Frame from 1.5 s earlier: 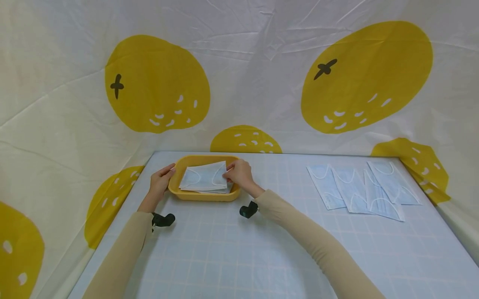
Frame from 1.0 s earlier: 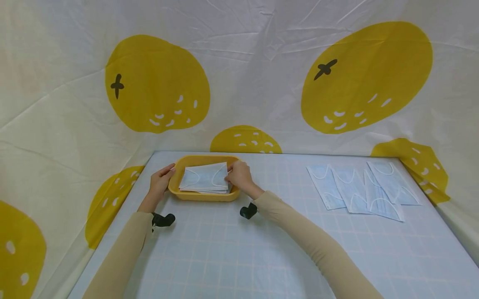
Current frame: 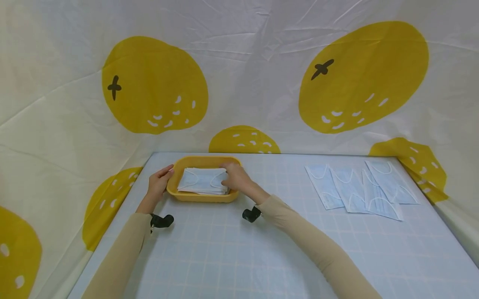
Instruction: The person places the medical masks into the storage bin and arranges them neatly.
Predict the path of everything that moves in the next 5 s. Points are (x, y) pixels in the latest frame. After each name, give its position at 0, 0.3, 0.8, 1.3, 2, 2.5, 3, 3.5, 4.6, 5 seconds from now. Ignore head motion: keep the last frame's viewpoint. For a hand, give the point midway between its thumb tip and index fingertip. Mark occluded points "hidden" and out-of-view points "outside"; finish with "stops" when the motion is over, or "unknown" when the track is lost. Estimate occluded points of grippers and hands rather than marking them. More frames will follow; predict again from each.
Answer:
right hand: (218, 175) (219, 174) (229, 172) (242, 171) (268, 172) (288, 174) (317, 176) (347, 176) (399, 178) (413, 184)

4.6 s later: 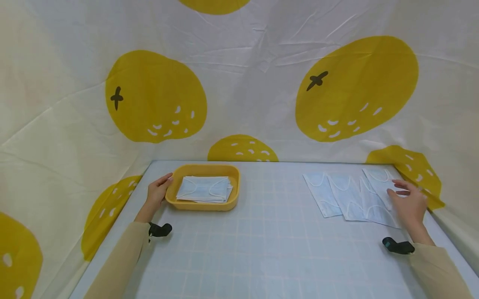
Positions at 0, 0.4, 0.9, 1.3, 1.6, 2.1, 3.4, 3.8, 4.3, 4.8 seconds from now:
right hand: (396, 185) (410, 191) (415, 202) (416, 204) (415, 205) (413, 207) (423, 203) (429, 200) (430, 195) unknown

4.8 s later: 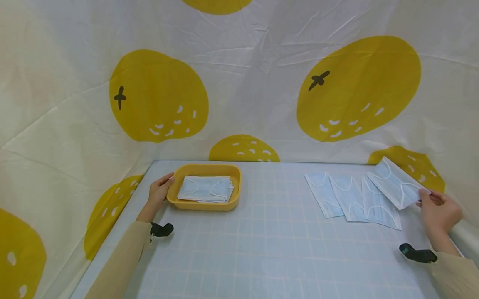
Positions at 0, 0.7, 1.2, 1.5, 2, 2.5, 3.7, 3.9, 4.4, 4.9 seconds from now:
light blue medical mask: (395, 184) (393, 180) (378, 179) (366, 181) (348, 181) (333, 179) (297, 177) (290, 177) (276, 178) (260, 180)

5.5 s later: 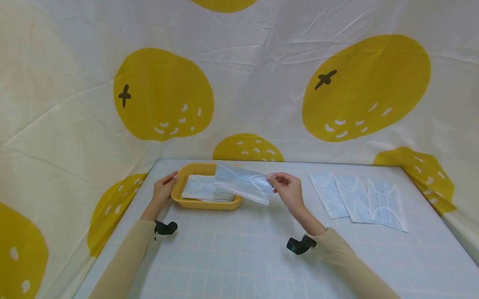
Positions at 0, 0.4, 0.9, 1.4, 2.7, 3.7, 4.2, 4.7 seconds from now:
light blue medical mask: (243, 183) (233, 182) (221, 181) (213, 182) (207, 185) stops
right hand: (269, 177) (256, 175) (242, 171) (233, 172) (222, 176) stops

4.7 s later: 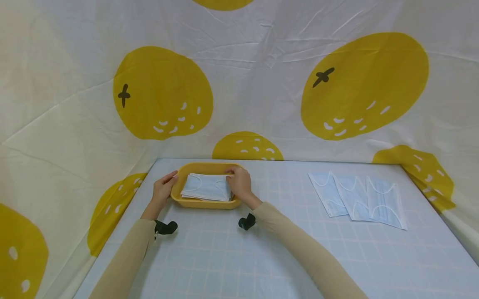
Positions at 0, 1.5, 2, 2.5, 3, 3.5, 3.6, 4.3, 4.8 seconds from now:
right hand: (225, 175) (247, 168) (272, 167) (299, 168) (326, 176) (355, 179) (362, 180) (385, 195) (399, 206)

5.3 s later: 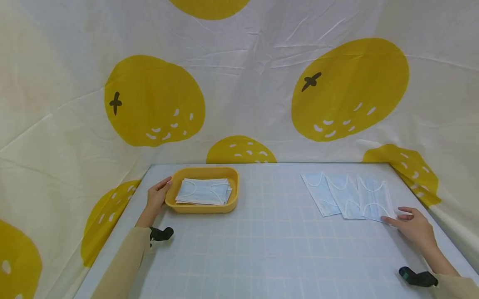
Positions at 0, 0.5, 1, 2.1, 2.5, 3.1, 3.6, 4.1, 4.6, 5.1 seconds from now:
light blue medical mask: (375, 199) (375, 199) (375, 198) (370, 201) (370, 199) (366, 195) (359, 189) (351, 186) (333, 183) (318, 184)
right hand: (397, 214) (397, 217) (396, 218) (403, 215) (403, 209) (401, 200) (396, 193) (386, 187) (367, 182) (347, 183)

